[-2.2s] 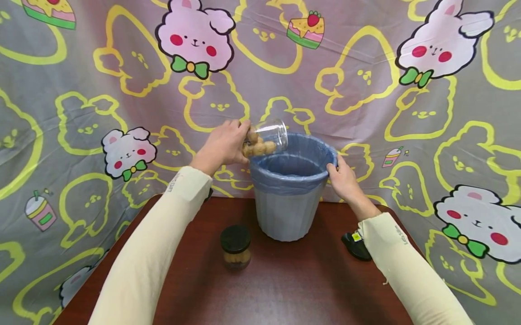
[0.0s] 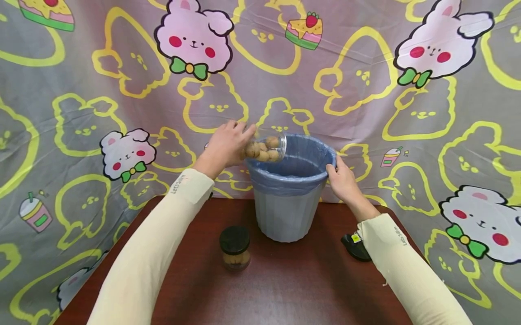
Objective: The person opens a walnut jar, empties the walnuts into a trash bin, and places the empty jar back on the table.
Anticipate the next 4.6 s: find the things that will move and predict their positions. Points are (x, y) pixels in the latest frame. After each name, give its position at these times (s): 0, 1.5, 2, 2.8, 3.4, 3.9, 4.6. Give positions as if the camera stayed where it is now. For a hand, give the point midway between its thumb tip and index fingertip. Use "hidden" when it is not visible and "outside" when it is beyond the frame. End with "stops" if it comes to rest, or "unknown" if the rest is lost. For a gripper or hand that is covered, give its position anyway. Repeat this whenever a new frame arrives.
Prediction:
left hand: (248, 142) (249, 132) (249, 133) (248, 132) (249, 131) (244, 140) (252, 127)

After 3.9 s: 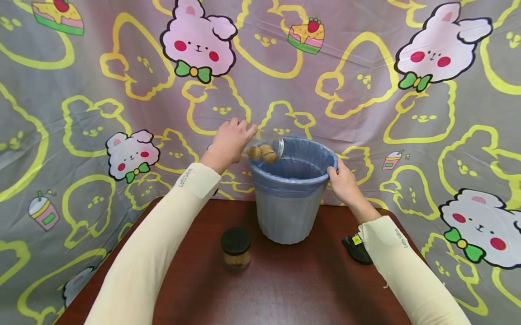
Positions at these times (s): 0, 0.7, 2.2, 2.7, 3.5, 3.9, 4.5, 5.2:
clear plastic jar: (263, 146) (268, 143) (269, 143) (267, 142) (258, 139) (250, 137) (234, 141) (211, 166)
left hand: (247, 142) (255, 129) (256, 126) (253, 125) (242, 130) (236, 140) (221, 149) (207, 178)

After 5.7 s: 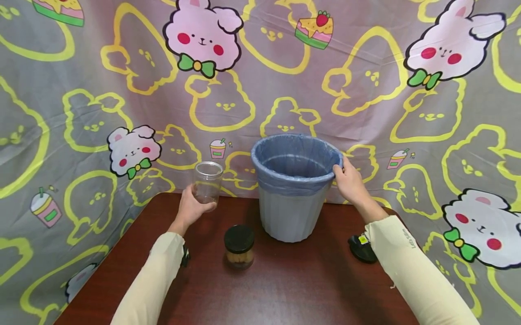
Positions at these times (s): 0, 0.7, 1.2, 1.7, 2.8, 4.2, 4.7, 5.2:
clear plastic jar: (208, 183) (207, 200) (204, 203) (204, 205) (199, 208) stops
left hand: (205, 195) (206, 209) (203, 212) (203, 215) (198, 219) (198, 234) (213, 239) (224, 245)
right hand: (340, 158) (339, 158) (337, 159) (338, 159) (340, 158) (344, 162) (334, 197) (310, 226)

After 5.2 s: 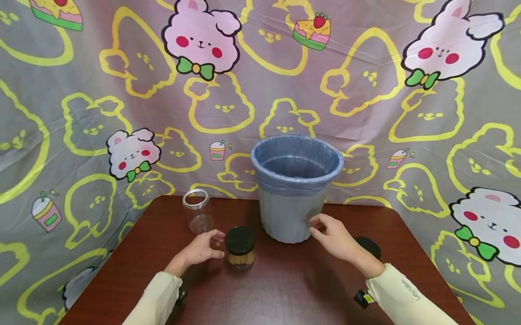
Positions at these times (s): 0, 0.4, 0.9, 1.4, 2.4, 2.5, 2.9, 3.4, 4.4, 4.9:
clear plastic jar: (240, 252) (240, 252) (240, 252) (240, 253) (239, 253) (239, 253) (241, 250) (245, 246) (258, 243) (266, 244)
black jar lid: (239, 239) (239, 239) (239, 239) (240, 240) (239, 240) (239, 240) (243, 237) (250, 233) (267, 232) (277, 231)
left hand: (224, 247) (226, 254) (230, 258) (234, 256) (236, 260) (236, 259) (238, 252) (238, 251) (250, 252) (263, 253)
right hand: (310, 227) (291, 236) (266, 244) (252, 245) (250, 248) (250, 247) (253, 244) (261, 241) (271, 237) (276, 232)

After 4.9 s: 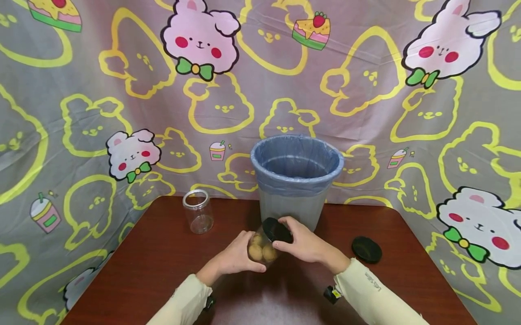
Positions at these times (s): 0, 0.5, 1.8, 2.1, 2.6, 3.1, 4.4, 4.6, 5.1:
clear plastic jar: (266, 245) (273, 246) (281, 251) (281, 251) (278, 243) stops
black jar lid: (277, 232) (283, 230) (292, 236) (293, 236) (291, 230) stops
left hand: (263, 253) (272, 253) (280, 258) (280, 260) (276, 250) stops
right hand: (276, 233) (280, 227) (285, 235) (285, 236) (287, 227) stops

